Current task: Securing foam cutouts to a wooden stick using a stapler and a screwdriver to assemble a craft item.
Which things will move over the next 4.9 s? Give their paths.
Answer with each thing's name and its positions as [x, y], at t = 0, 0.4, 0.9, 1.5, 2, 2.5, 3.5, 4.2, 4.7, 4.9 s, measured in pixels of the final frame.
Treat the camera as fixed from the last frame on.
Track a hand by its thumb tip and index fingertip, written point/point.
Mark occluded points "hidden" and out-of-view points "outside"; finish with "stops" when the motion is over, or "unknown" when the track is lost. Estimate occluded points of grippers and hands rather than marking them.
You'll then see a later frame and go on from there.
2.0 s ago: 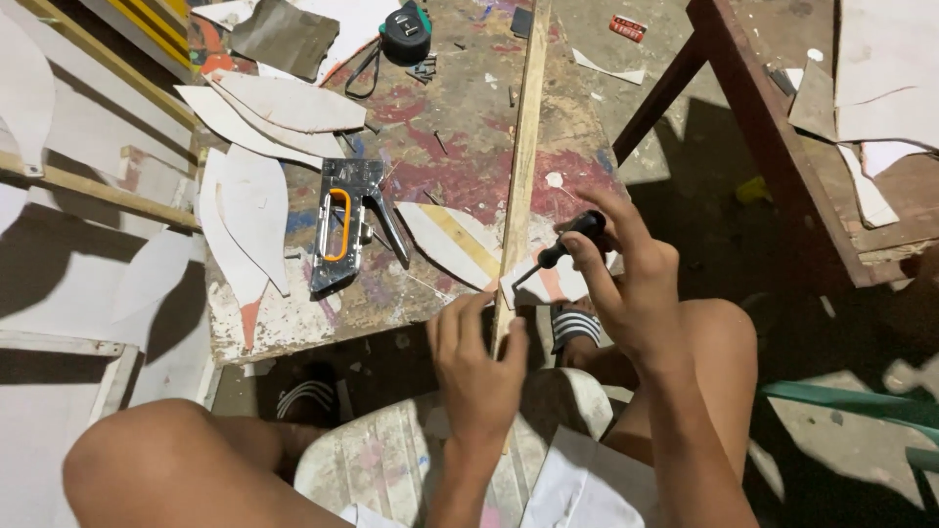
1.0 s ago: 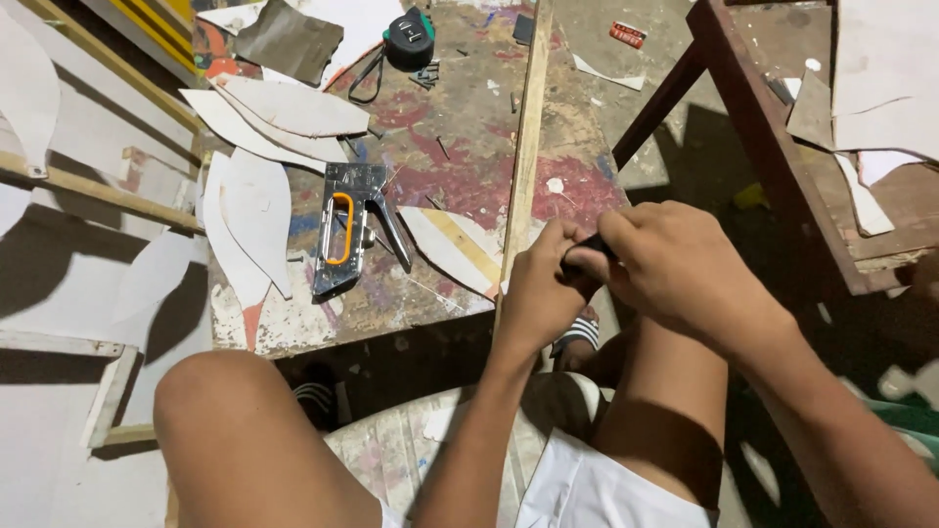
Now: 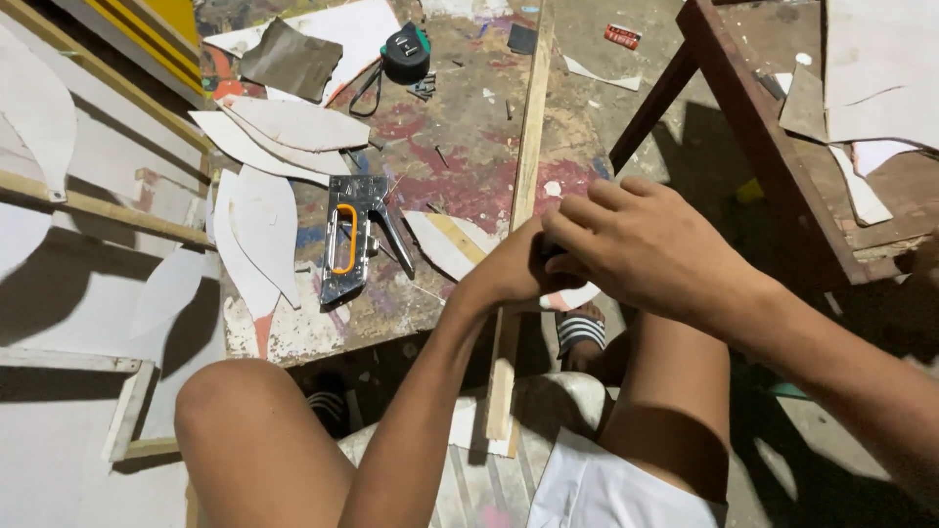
wooden stick with two leaf-shaped foam cutouts: [522, 208] [520, 212] [543, 218] [543, 220] [544, 222] [497, 202] [481, 199] [494, 203] [497, 205] [497, 194]
black-handled screwdriver: [549, 252] [562, 261] [552, 268] [551, 269] [557, 261] [731, 255] [582, 289] [563, 303] [573, 287] [670, 251]
left hand: [588, 277]/[580, 269] [588, 292]/[583, 272] [503, 321]/[478, 343] [503, 306]/[497, 340] [510, 317]/[508, 347] [497, 314]/[495, 338] [463, 311]/[482, 323] [480, 310]/[494, 322] [494, 307]/[507, 322] [518, 314]/[507, 345]
right hand: [545, 254]/[559, 225] [573, 247]/[595, 234] [567, 278]/[586, 245] [568, 279]/[591, 262] [557, 238]/[602, 258] [749, 269]/[720, 283] [612, 305]/[570, 315] [592, 306]/[564, 337] [603, 300]/[572, 306] [677, 278]/[648, 261]

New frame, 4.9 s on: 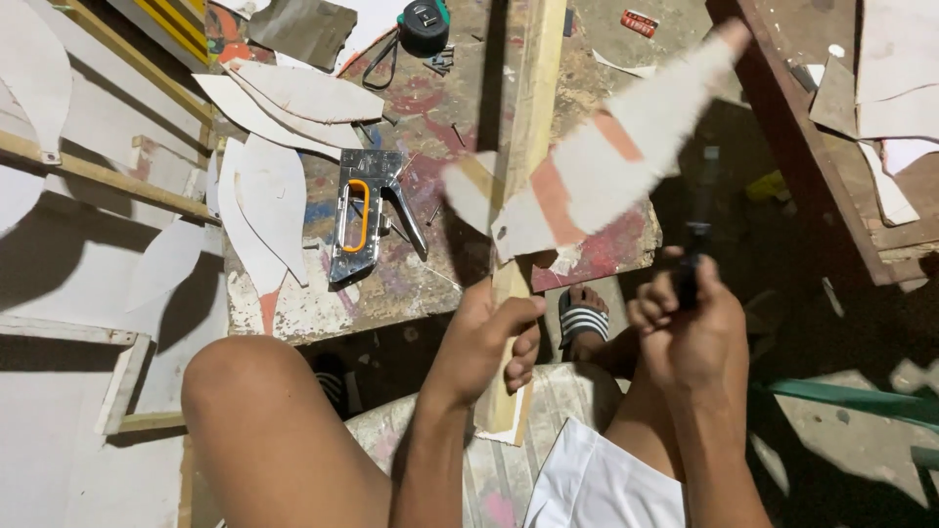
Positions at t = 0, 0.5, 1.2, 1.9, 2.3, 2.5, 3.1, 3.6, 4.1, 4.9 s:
wooden stick with two leaf-shaped foam cutouts: [524, 173] [534, 198] [532, 203] [536, 202] [536, 199] [536, 202] [534, 208] stops
black-handled screwdriver: [695, 242] [594, 285] [590, 274] [574, 241] [577, 244] [573, 245] [569, 245] [583, 250] [575, 243] [573, 252]
left hand: [540, 301]/[527, 332] [525, 320]/[510, 321] [533, 321]/[512, 316] [516, 333]/[514, 333] [518, 331]/[513, 326] [512, 333]/[511, 323] [509, 335]/[508, 323] [529, 318]/[511, 320] [519, 334]/[512, 323] [521, 335]/[513, 322]
right hand: [702, 270]/[671, 252] [632, 300]/[638, 280] [630, 284]/[633, 262] [618, 237]/[592, 209] [605, 248]/[616, 227] [595, 250]/[632, 227] [620, 240]/[592, 216] [597, 239]/[633, 236] [600, 231]/[593, 224] [600, 250]/[592, 241]

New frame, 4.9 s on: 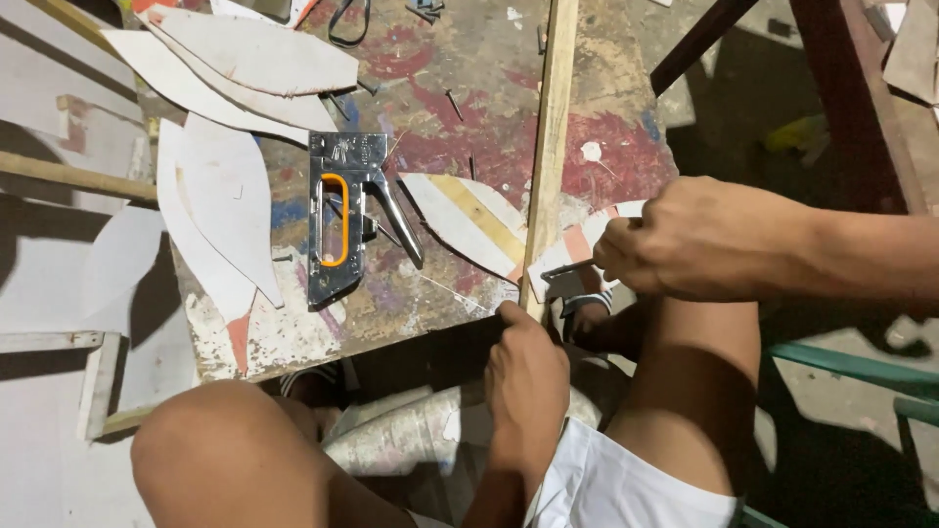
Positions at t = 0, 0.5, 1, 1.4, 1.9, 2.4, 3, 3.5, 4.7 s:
wooden stick with two leaf-shaped foam cutouts: [544, 202] [548, 191] [549, 197] [545, 198] [549, 209] [584, 242] [630, 247] [634, 251] [670, 253]
black-handled screwdriver: [597, 261] [620, 272] [609, 275] [606, 253] [609, 265] [726, 424] [647, 465] [700, 467] [683, 436]
left hand: [532, 346]/[523, 332] [530, 326]/[523, 321] [531, 342]/[522, 326] [529, 333]/[523, 326] [541, 339]/[521, 323] [574, 406]/[568, 409] [552, 416]/[575, 444] [544, 369]/[593, 454] [642, 384]/[623, 410]
right hand: [630, 261]/[620, 249] [607, 263]/[629, 309] [640, 292]/[635, 283] [605, 269]/[618, 258] [608, 277]/[611, 253] [732, 448]/[741, 405] [669, 506]/[683, 448] [704, 494]/[699, 453] [680, 465]/[715, 443]

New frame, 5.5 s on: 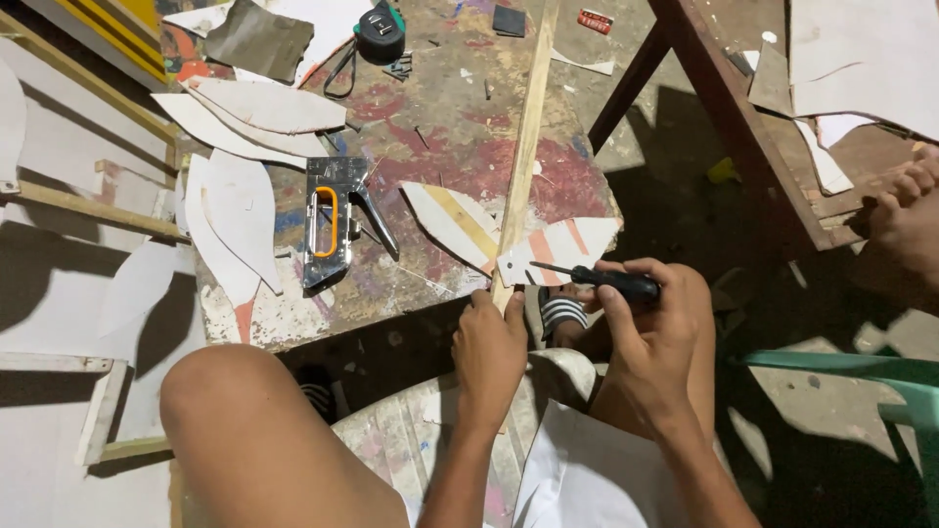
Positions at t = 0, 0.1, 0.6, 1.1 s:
black-handled screwdriver: [587, 276] [573, 272] [562, 273] [564, 266]
right hand: [615, 286]/[635, 261] [598, 282]/[617, 256] [586, 284]/[599, 263] [587, 272]/[594, 254]

